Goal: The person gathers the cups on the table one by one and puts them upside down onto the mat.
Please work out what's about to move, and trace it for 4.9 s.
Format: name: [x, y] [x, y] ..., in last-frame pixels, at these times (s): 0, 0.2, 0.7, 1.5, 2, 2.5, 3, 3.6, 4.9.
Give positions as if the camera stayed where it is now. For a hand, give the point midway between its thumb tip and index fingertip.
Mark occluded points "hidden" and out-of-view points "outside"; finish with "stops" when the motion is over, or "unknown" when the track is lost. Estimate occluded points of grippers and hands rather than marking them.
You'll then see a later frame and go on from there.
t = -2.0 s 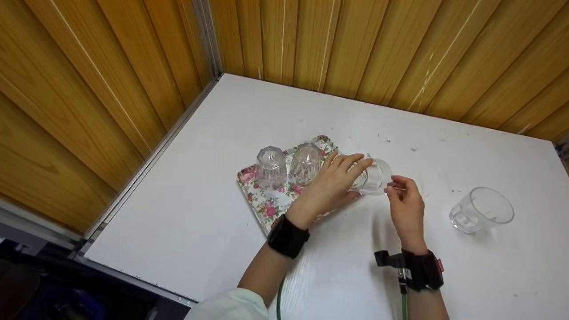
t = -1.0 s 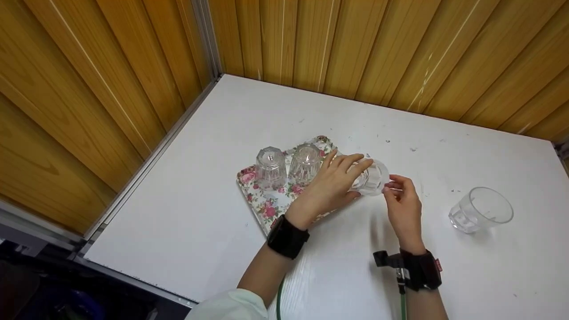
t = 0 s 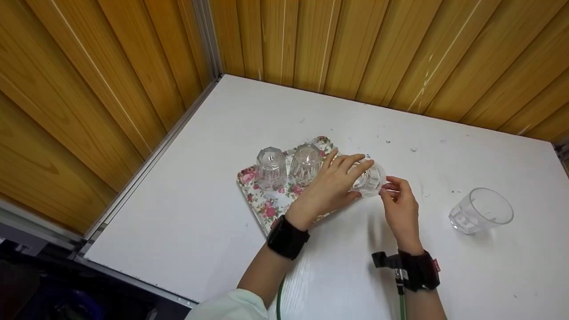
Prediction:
right hand: [389, 186] [389, 186] [387, 187] [385, 188] [384, 187] [382, 187] [381, 188] [377, 189] [371, 192]

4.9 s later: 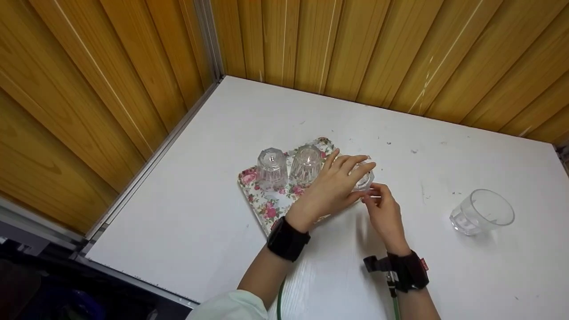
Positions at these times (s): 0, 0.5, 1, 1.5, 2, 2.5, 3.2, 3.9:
clear faceted glass cup: [357, 177] [357, 176] [356, 176] [355, 176] [353, 176] [351, 176] [349, 176] [345, 176]
left hand: [375, 182] [375, 182] [373, 181] [370, 181] [369, 182] [369, 182] [365, 182] [362, 181]
right hand: [372, 193] [370, 194] [370, 195] [375, 194] [383, 193] [394, 191] [405, 190] [416, 189]

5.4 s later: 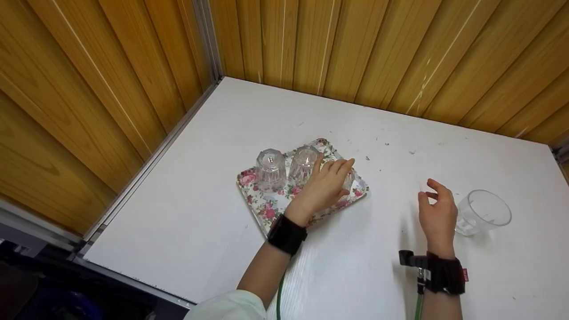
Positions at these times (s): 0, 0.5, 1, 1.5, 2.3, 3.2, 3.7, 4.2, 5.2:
left hand: [355, 180] [354, 182] [354, 182] [354, 180] [357, 180] [363, 184] [364, 184] [364, 185] [370, 189]
right hand: [431, 189] [439, 189] [445, 189] [455, 191] [463, 193] [469, 200] [470, 203] [469, 206] [473, 213]

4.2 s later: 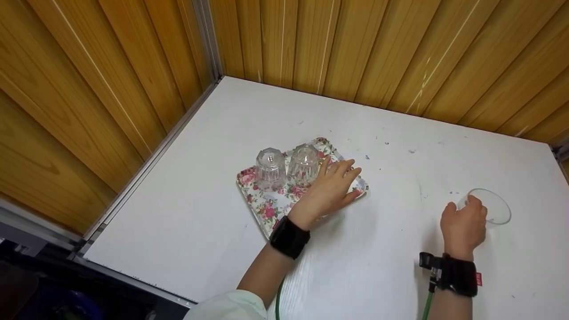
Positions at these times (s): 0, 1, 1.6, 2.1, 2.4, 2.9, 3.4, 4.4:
clear faceted glass cup: [477, 212] [474, 209] [469, 208] [465, 207] [462, 207] [452, 207] [442, 204] [428, 204]
left hand: [364, 183] [370, 188] [376, 193] [381, 197] [381, 198] unknown
right hand: [469, 205] [473, 212] [473, 216] [470, 214] [471, 211] [469, 207] [460, 204] [445, 198]

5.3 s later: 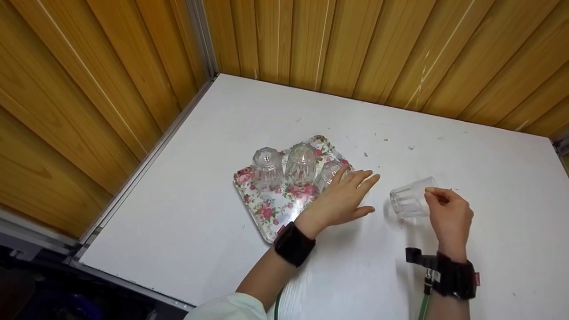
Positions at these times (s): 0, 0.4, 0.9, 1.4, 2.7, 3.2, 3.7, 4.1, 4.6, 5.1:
clear faceted glass cup: [415, 198] [413, 196] [410, 194] [408, 193] [398, 193] stops
right hand: [433, 194] [434, 192] [433, 190] [432, 190] [417, 191] stops

